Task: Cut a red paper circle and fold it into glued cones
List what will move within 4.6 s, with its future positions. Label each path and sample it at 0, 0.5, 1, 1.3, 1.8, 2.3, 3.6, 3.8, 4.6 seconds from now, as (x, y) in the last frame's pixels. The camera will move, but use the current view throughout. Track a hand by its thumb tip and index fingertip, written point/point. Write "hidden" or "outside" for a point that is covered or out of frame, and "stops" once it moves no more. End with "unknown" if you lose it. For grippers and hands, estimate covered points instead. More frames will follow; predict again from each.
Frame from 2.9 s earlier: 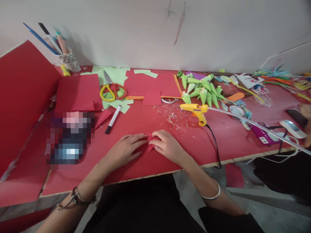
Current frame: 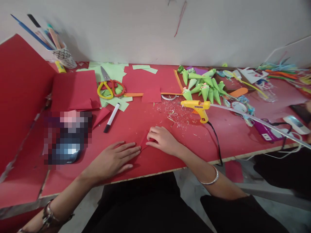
left hand: (134, 166)/(143, 153) (132, 167)/(144, 154) (128, 166)/(140, 153) (137, 149)/(140, 146) (137, 148)/(138, 147) (138, 151)/(147, 147) (132, 162)/(140, 150) (132, 162)/(140, 150) (133, 150)/(141, 142)
right hand: (145, 143)/(149, 142) (145, 143)/(149, 141) (146, 142)/(149, 141) (145, 142)/(149, 140) (145, 142)/(149, 140) (146, 142)/(149, 140) (145, 144)/(150, 137) (153, 138)/(155, 134) (152, 143)/(149, 139)

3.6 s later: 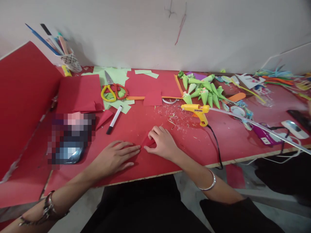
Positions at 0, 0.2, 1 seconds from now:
left hand: (134, 164)/(142, 151) (134, 163)/(141, 151) (135, 152)/(143, 144)
right hand: (146, 146)/(151, 139) (154, 140)/(156, 136) (153, 145)/(150, 141)

